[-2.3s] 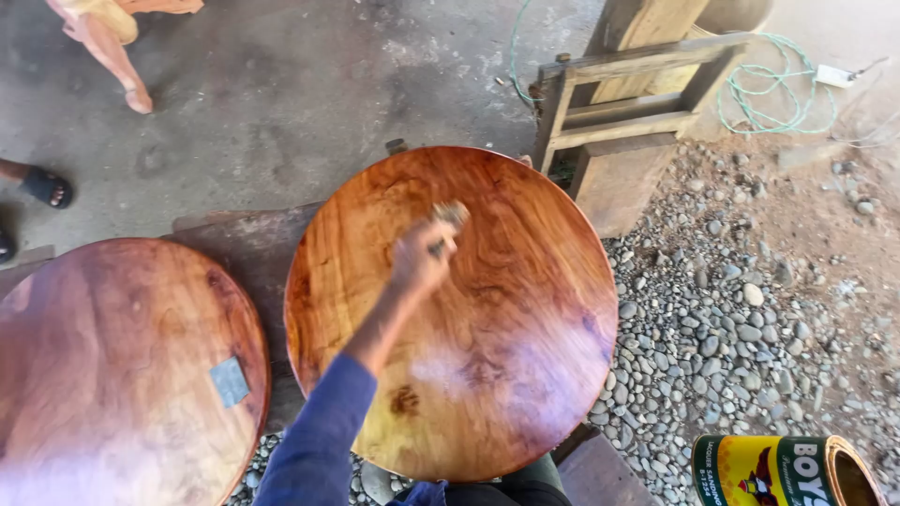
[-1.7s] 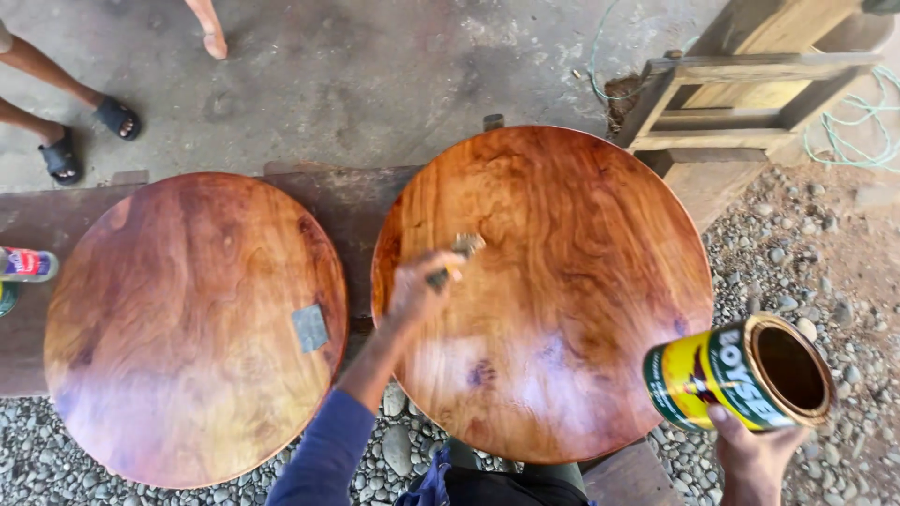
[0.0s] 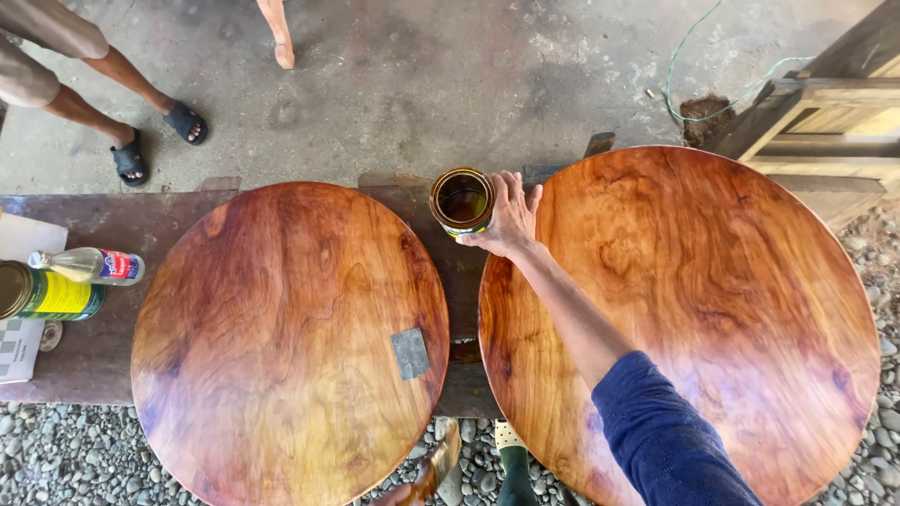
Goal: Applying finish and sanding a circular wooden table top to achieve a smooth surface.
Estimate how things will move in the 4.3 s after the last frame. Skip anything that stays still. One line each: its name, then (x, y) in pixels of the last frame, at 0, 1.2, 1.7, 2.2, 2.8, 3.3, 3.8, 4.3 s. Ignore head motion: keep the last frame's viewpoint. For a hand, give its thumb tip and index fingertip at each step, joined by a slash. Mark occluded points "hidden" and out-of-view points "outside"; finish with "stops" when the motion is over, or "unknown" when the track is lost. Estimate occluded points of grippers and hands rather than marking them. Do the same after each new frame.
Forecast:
small paintbrush: (429, 472) (426, 207) stops
open yellow and green Boysen can: (463, 205) (425, 203) stops
small worn gray sandpaper piece: (409, 353) (409, 353) (381, 333) (386, 355) (364, 438) (289, 445) outside outside
left hand: (413, 479)/(412, 470) (395, 288)/(370, 267) (412, 349)/(381, 313) (404, 359)/(392, 340) (346, 430)/(362, 414) (281, 432)/(293, 420) outside/(82, 500) outside/(92, 498)
right hand: (462, 243)/(494, 173) outside (664, 494)/(654, 492) outside (782, 475)/(777, 467) (570, 395)/(581, 378) (282, 381)/(308, 342) (219, 422)/(225, 378)

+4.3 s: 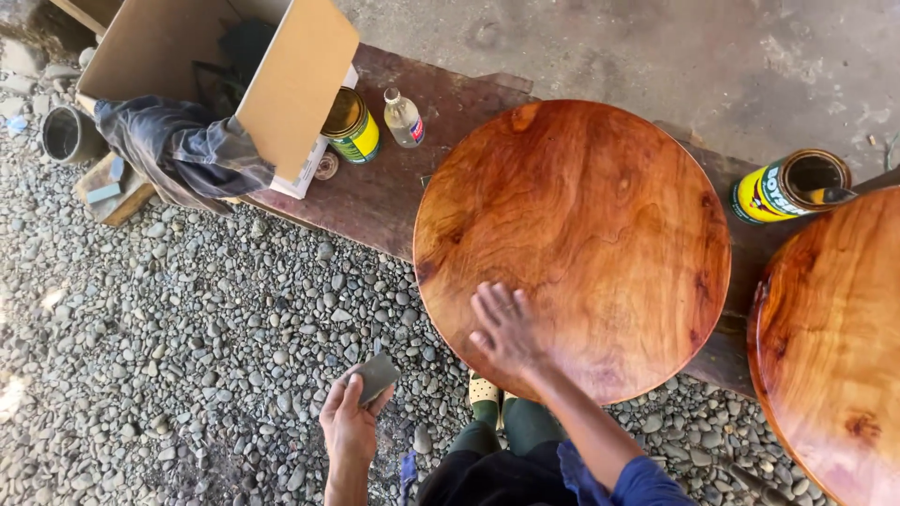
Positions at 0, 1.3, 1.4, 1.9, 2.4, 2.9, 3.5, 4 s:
small worn gray sandpaper piece: (373, 378) (359, 280) (364, 277) (381, 260) (360, 201) stops
small dark gray sandpaper piece: hidden (429, 184) (429, 184) (429, 184) (429, 193) (430, 197) (432, 214) (483, 278)
left hand: (354, 377)/(362, 367) (347, 275)/(351, 268) (349, 272)/(355, 265) (372, 248)/(374, 238) (425, 199)/(428, 185) (422, 206)/(427, 194) (413, 220)/(414, 214) (454, 284)/(458, 277)
right hand: (473, 333)/(478, 293) (413, 238)/(434, 203) (416, 226)/(437, 192) (478, 282)/(513, 253) (576, 411)/(596, 419) (564, 400)/(550, 399) (541, 401)/(532, 412) (506, 277)/(500, 264)

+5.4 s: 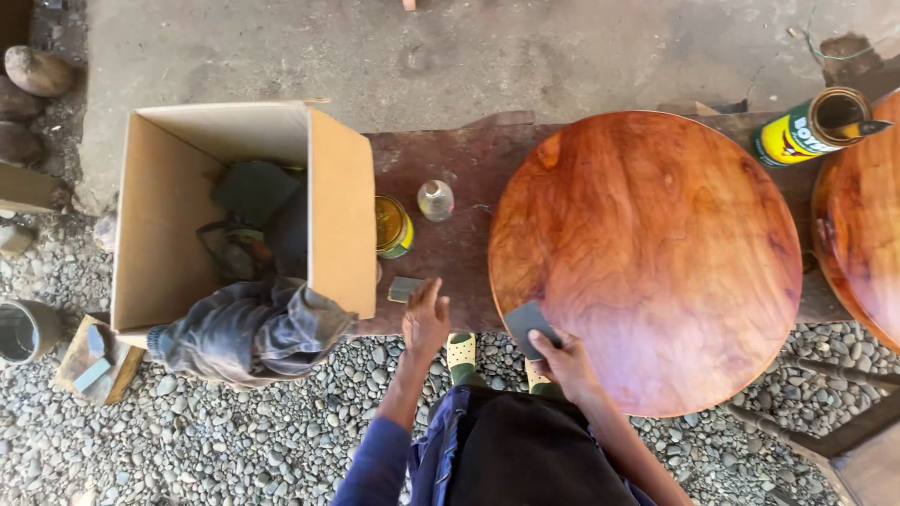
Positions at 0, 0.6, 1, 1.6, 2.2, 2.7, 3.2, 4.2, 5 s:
small worn gray sandpaper piece: (405, 290) (448, 310) (430, 294) (284, 243) hidden hidden hidden hidden hidden
small dark gray sandpaper piece: (532, 329) (525, 334) (445, 272) (302, 243) hidden hidden hidden hidden hidden
large black sandpaper sheet with yellow 3M backing: (255, 193) (255, 193) (255, 193) (269, 191) (233, 151) (415, 226) (643, 321) (648, 361) (645, 380)
left hand: (449, 297)/(443, 282) (446, 309)/(443, 306) (422, 287)/(419, 279) (254, 173)/(238, 142) (244, 195)/(230, 182) unknown
right hand: (533, 338)/(526, 336) (524, 343)/(516, 339) (494, 337)/(485, 328) (609, 380)/(604, 377) (648, 406)/(639, 401) (664, 357)/(653, 353) (705, 364)/(690, 346) (705, 386)/(675, 345) (697, 377)/(720, 335)

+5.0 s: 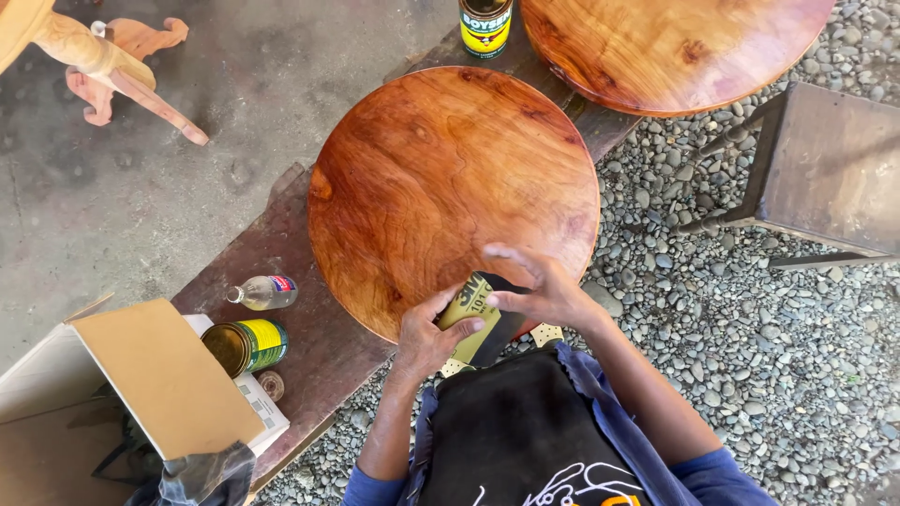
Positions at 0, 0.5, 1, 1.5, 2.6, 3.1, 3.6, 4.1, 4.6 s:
large black sandpaper sheet with yellow 3M backing: (481, 318) (480, 324) (485, 324) (493, 325) (535, 323) (483, 319) (494, 335) (505, 329) (440, 290)
left hand: (484, 322)/(466, 284) (469, 312)/(465, 289) (468, 308)/(469, 292) (473, 300)/(474, 288) (511, 303)/(514, 296) (442, 315)/(438, 315) (480, 325)/(484, 324) (436, 333)/(422, 305) (502, 332)/(484, 293)
right hand: (492, 293)/(493, 246) (476, 295)/(475, 280) (480, 287)/(480, 284) (481, 282)/(482, 286) (539, 290)/(537, 288) (618, 229)/(612, 220) (514, 344)/(525, 328) (541, 327)/(533, 318) (489, 321)/(480, 295)

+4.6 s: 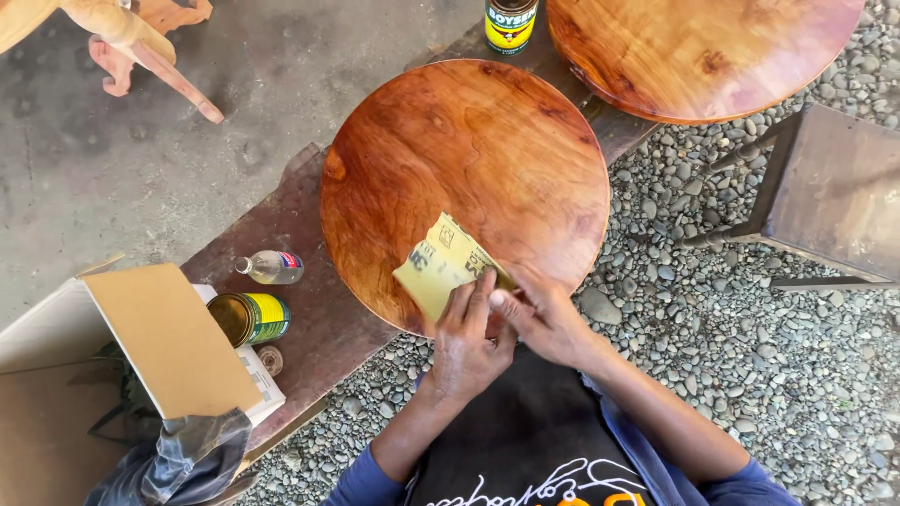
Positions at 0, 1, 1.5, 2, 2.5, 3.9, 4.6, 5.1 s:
large black sandpaper sheet with yellow 3M backing: (447, 267) (482, 329) (466, 264) (493, 308) (513, 317) (517, 327) (506, 350) (511, 354)
left hand: (505, 311)/(490, 272) (443, 318)/(440, 315) (449, 278)/(459, 270) (472, 283)/(468, 246) (515, 307)/(461, 244) (482, 287)/(482, 278) (478, 299)/(476, 287) (474, 308)/(469, 308)
right hand: (494, 298)/(486, 274) (522, 336)/(520, 323) (481, 342)/(461, 305) (502, 294)/(501, 243) (512, 256)/(506, 277) (492, 292)/(500, 292) (490, 308)/(493, 310) (497, 318)/(513, 321)

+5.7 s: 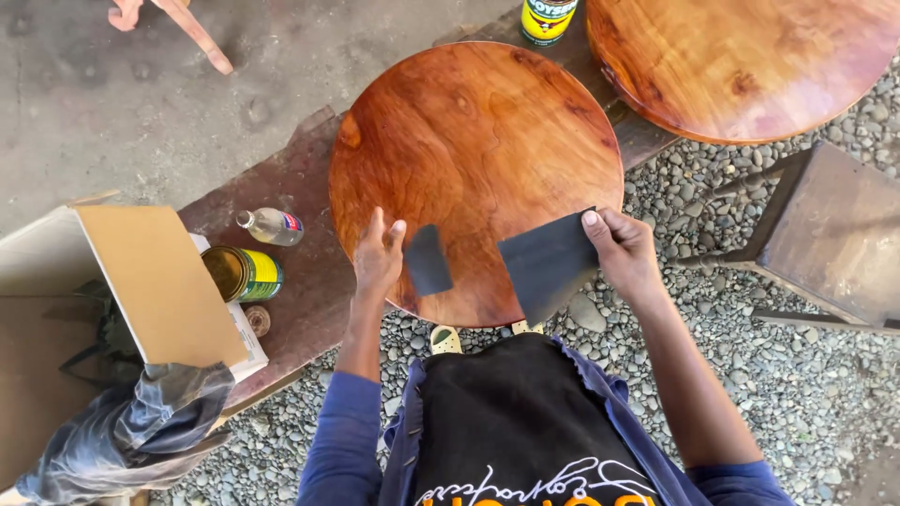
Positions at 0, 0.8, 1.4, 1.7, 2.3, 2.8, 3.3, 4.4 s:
large black sandpaper sheet with yellow 3M backing: (548, 263) (31, 325) (80, 317) stops
small black sandpaper strip with yellow backing: (427, 260) (448, 256) (445, 252) (449, 249) (437, 259) (419, 250) (496, 255) (519, 255)
left hand: (399, 227)/(383, 218) (105, 328)/(37, 321) (416, 262)/(407, 245) (450, 259)/(430, 237) (445, 273)/(445, 252) (403, 248)/(390, 239) (502, 266)/(499, 254) (519, 269)/(509, 275)
right hand: (587, 221)/(586, 243) (455, 274)/(483, 270) (450, 274)/(465, 265) (481, 299)/(488, 295) (508, 289)/(513, 254) (529, 246)/(533, 203) (519, 242)/(489, 248) (531, 252)/(510, 232)

